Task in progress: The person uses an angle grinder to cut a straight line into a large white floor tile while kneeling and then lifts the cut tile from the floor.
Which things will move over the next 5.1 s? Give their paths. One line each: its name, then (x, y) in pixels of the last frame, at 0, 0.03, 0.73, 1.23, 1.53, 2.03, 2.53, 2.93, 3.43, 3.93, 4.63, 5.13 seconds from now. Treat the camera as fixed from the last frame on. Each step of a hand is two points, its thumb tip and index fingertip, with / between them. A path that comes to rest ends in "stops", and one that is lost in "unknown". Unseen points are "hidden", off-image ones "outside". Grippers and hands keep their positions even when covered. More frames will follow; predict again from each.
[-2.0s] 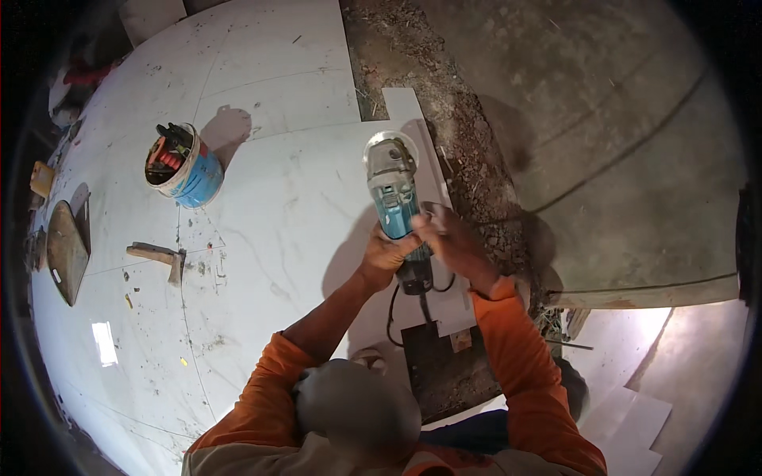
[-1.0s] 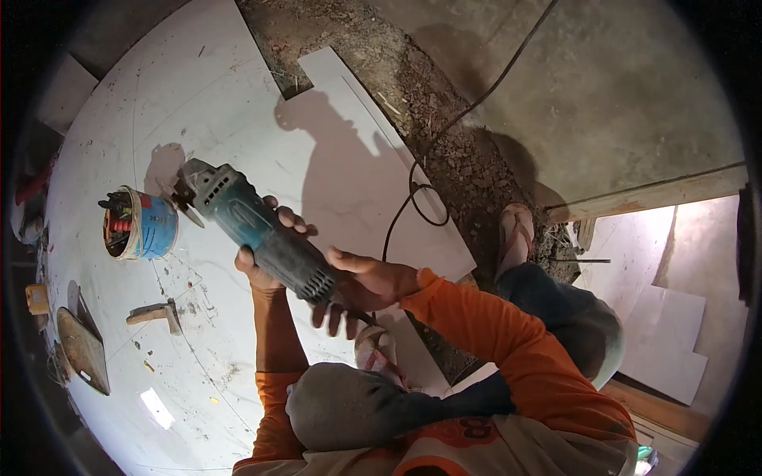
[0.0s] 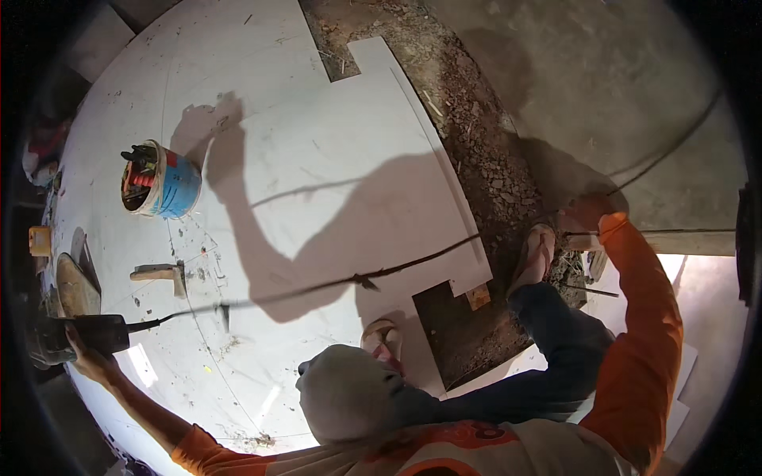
teal corded angle grinder: (74, 336) (73, 338) (348, 217) (309, 184) (173, 220) (166, 256) (379, 208) (383, 197) (401, 175) (391, 187) (394, 190) (387, 150)
left hand: (74, 328)/(77, 319) (71, 330)/(73, 324) (316, 261)/(377, 200) (325, 194)/(335, 177) (146, 250)/(166, 189) (165, 265)/(180, 236) (379, 225)/(396, 203) (404, 226)/(400, 210) (429, 242)/(397, 217) (424, 241)/(390, 219) (426, 249)/(407, 221) (337, 206)/(310, 192)
right hand: (562, 210)/(579, 210) (566, 210)/(583, 210) (408, 277)/(371, 289) (350, 264)/(380, 209) (463, 292)/(474, 280) (594, 280)/(587, 253) (380, 257)/(374, 234) (402, 238)/(422, 204) (411, 164)/(398, 174) (402, 191)/(392, 187) (402, 210)/(388, 210) (376, 168)/(388, 159)

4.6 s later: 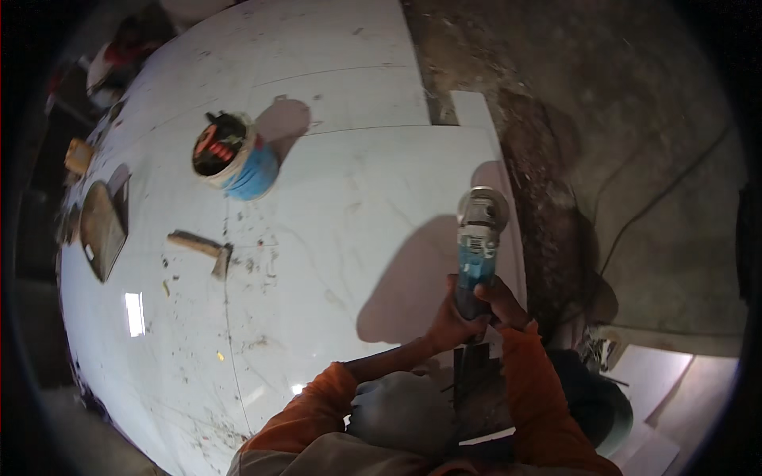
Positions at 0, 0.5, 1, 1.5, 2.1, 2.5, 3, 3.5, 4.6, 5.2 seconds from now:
teal corded angle grinder: (477, 253) (471, 211) (442, 147) (439, 143) (439, 143) (438, 143) (438, 144) (439, 147) (442, 153) (443, 158)
left hand: (490, 315)/(477, 284) (407, 247)/(385, 225) (395, 225)/(375, 202) unknown
right hand: (482, 275)/(465, 270) (458, 225)/(468, 219) (433, 160)/(449, 163) (429, 155)/(447, 159) (430, 157)/(448, 161) (429, 157)/(447, 160) (428, 156)/(446, 162) (430, 159)/(447, 164) (431, 165)/(450, 170) (432, 170)/(450, 176)

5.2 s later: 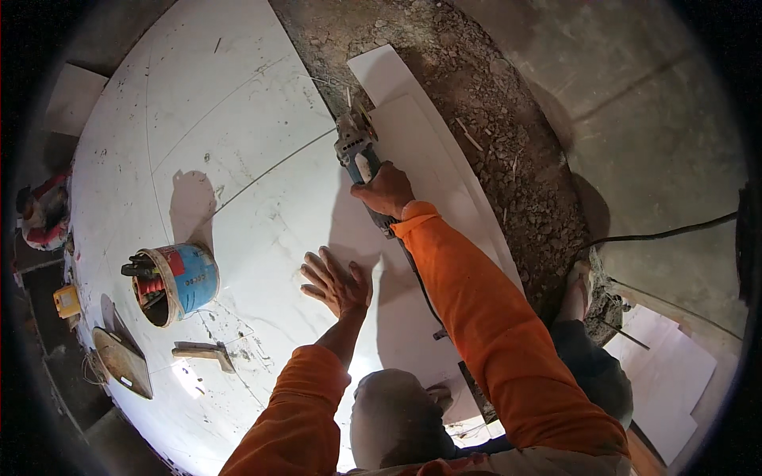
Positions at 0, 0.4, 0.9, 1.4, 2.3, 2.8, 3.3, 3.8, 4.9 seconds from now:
teal corded angle grinder: (363, 163) (361, 162) (364, 168) (366, 173) (374, 188) (379, 194) (382, 203) (387, 209) (396, 227)
right hand: (355, 189)/(383, 176) (354, 189)/(383, 174) (356, 199)/(386, 181) (360, 202)/(387, 189) (369, 219)/(395, 200) (374, 223)/(400, 207) (377, 233)/(404, 217) (382, 240)/(407, 221) (391, 260)/(417, 239)

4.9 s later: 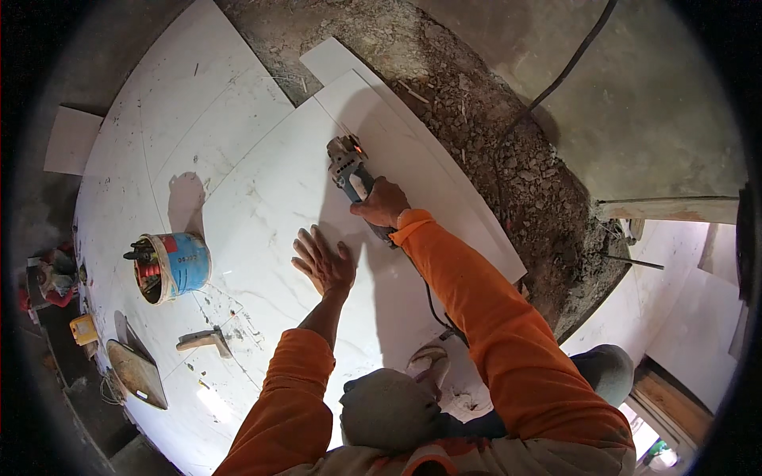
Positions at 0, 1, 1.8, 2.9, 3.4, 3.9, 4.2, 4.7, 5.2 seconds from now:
teal corded angle grinder: (356, 182) (367, 195) (377, 207) (383, 216) (387, 222) (395, 234) (397, 237) (403, 243) (408, 249)
right hand: (355, 211)/(381, 192) (365, 222)/(391, 204) (375, 235)/(399, 216) (381, 243)/(405, 224) (384, 251)/(409, 231) (394, 262)/(417, 242) (396, 266)/(418, 245) (402, 271)/(425, 248) (407, 278)/(430, 254)

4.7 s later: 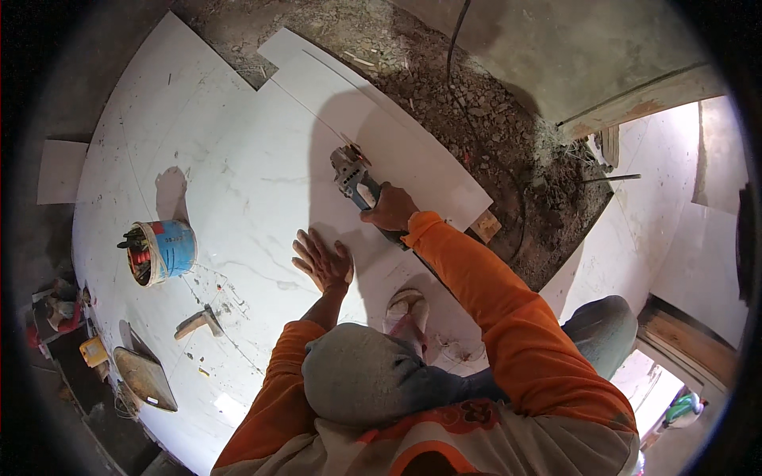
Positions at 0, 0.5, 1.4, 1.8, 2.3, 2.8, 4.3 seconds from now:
teal corded angle grinder: (363, 190) (369, 195) (377, 205) (385, 210) (392, 215) (400, 224) (417, 239)
right hand: (365, 216)/(387, 194) (370, 222)/(392, 199) (379, 232)/(401, 207) (388, 239)/(408, 214) (394, 245)/(415, 221) (403, 253)/(422, 228) (419, 268)/(437, 243)

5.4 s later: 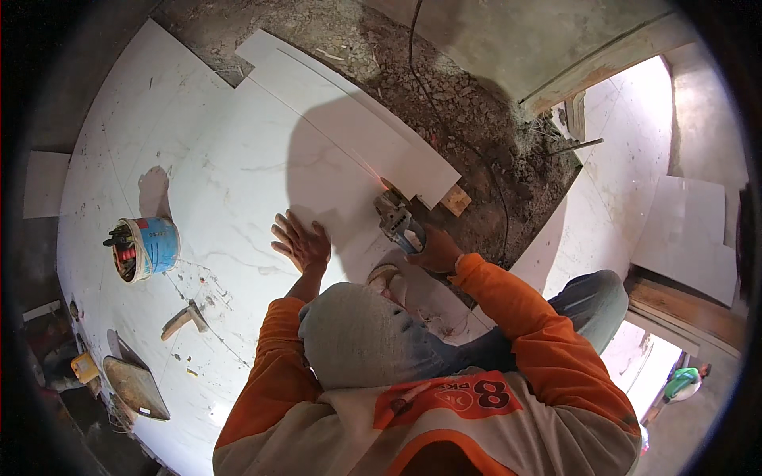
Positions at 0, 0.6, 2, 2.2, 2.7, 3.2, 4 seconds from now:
teal corded angle grinder: (406, 232) (414, 236) (288, 98) (269, 96) (250, 95) stops
left hand: (315, 224)/(287, 213) (315, 224)/(287, 213) (282, 199)/(254, 196) unknown
right hand: (408, 258)/(423, 231) (419, 267)/(429, 239) (287, 119)/(308, 102) (267, 115)/(288, 97) (251, 112)/(269, 101) (248, 115)/(265, 106) (246, 116)/(261, 109)

